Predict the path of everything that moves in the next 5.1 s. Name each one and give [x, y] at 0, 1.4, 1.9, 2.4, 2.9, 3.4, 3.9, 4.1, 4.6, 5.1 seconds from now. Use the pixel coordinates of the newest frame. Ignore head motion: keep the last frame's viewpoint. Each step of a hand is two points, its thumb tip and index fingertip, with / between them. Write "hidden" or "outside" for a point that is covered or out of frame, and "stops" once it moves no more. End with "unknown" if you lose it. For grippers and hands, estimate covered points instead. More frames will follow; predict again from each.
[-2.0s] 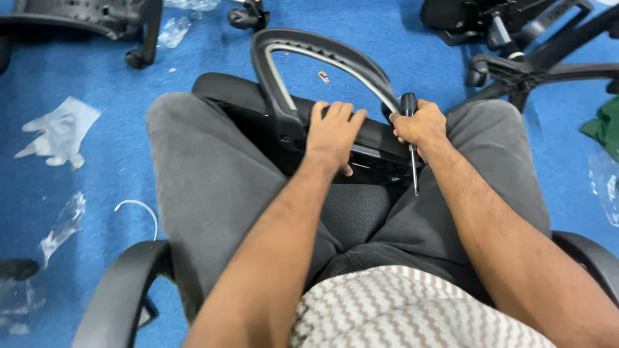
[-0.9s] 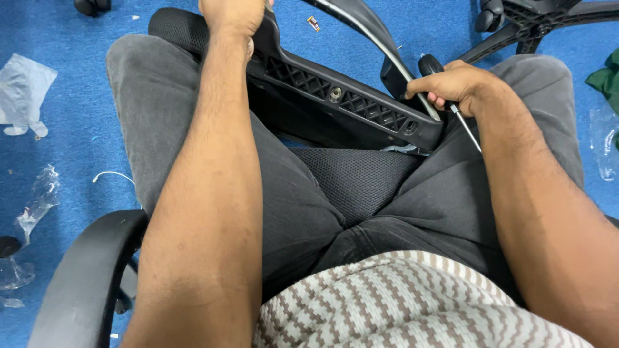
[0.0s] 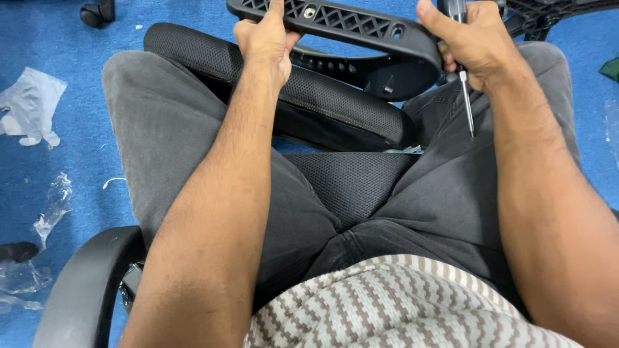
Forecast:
black loop armrest with grey trim: [348, 43] [339, 6] outside [356, 17] outside stops
black chair seat with attached armrest: [290, 97] [263, 43] [265, 41] [269, 42] [260, 51] [267, 70] [301, 8] [306, 20] outside outside
large black-handled screwdriver: [461, 63] outside [367, 40] [370, 40] [331, 37] [380, 60] [461, 30] [445, 57] outside outside
left hand: outside/[286, 4] [300, 12]/[286, 27] [294, 9]/[284, 20] [292, 11]/[285, 25] [294, 24]/[284, 34] [326, 93]/[339, 66] outside [340, 6]/outside [321, 24]/outside [304, 84]/[289, 47]
right hand: [421, 9]/[432, 34] outside [365, 57]/[375, 48] [364, 53]/[379, 43] [314, 47]/[326, 63] [359, 52]/[360, 61] outside/[446, 15] [429, 20]/[420, 39] outside outside

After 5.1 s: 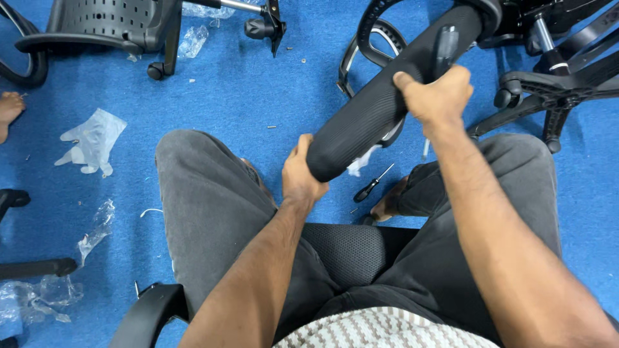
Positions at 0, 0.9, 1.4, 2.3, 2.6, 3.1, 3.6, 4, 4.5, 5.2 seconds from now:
black chair seat with attached armrest: [397, 95] [380, 113] [377, 115] [351, 124] [330, 125] [352, 148] [348, 140] [339, 135] [335, 137] [341, 140]
large black-handled screwdriver: [438, 82] [421, 107] [393, 122] [376, 179] [390, 137] [386, 165] [387, 148] [428, 122] [400, 146] [389, 148]
left hand: [325, 172]/[315, 141] [408, 13]/[375, 34] [407, 56]/[362, 54] [349, 152]/[312, 131] [320, 155]/[283, 130] [336, 189]/[317, 149] [314, 107]/[303, 111] [301, 86]/[241, 74] [293, 84]/[249, 67] [297, 99]/[253, 74]
right hand: [399, 77]/[433, 72] [394, 118]/[423, 110] [369, 127]/[394, 99] [357, 195]/[373, 191] [361, 125]/[367, 143] [367, 112]/[365, 153] [370, 110]/[365, 138] [416, 105]/[408, 117] [410, 140]/[410, 136] [402, 143]/[398, 151]

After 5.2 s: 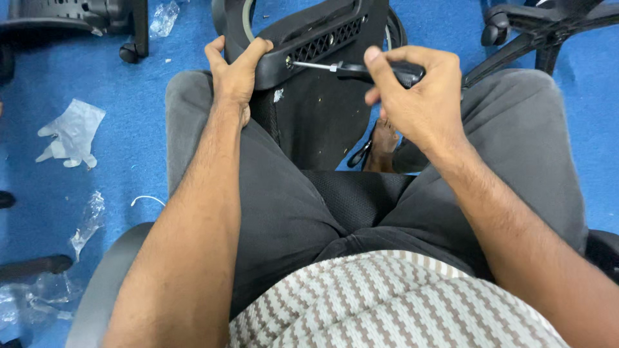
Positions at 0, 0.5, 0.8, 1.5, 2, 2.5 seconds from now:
black chair seat with attached armrest: [319, 92] [329, 81] [330, 75] [334, 74] stops
large black-handled screwdriver: [363, 71] [371, 85] [384, 82] [384, 84] [383, 82] [379, 95]
left hand: [267, 48]/[222, 38] [282, 39]/[233, 20] [297, 32]/[241, 11] [294, 38]/[243, 15] stops
right hand: [373, 59]/[373, 74] [386, 104]/[379, 76] [409, 75]/[409, 105] [403, 86]/[408, 75] [393, 92]/[409, 55] [406, 73]/[381, 110]

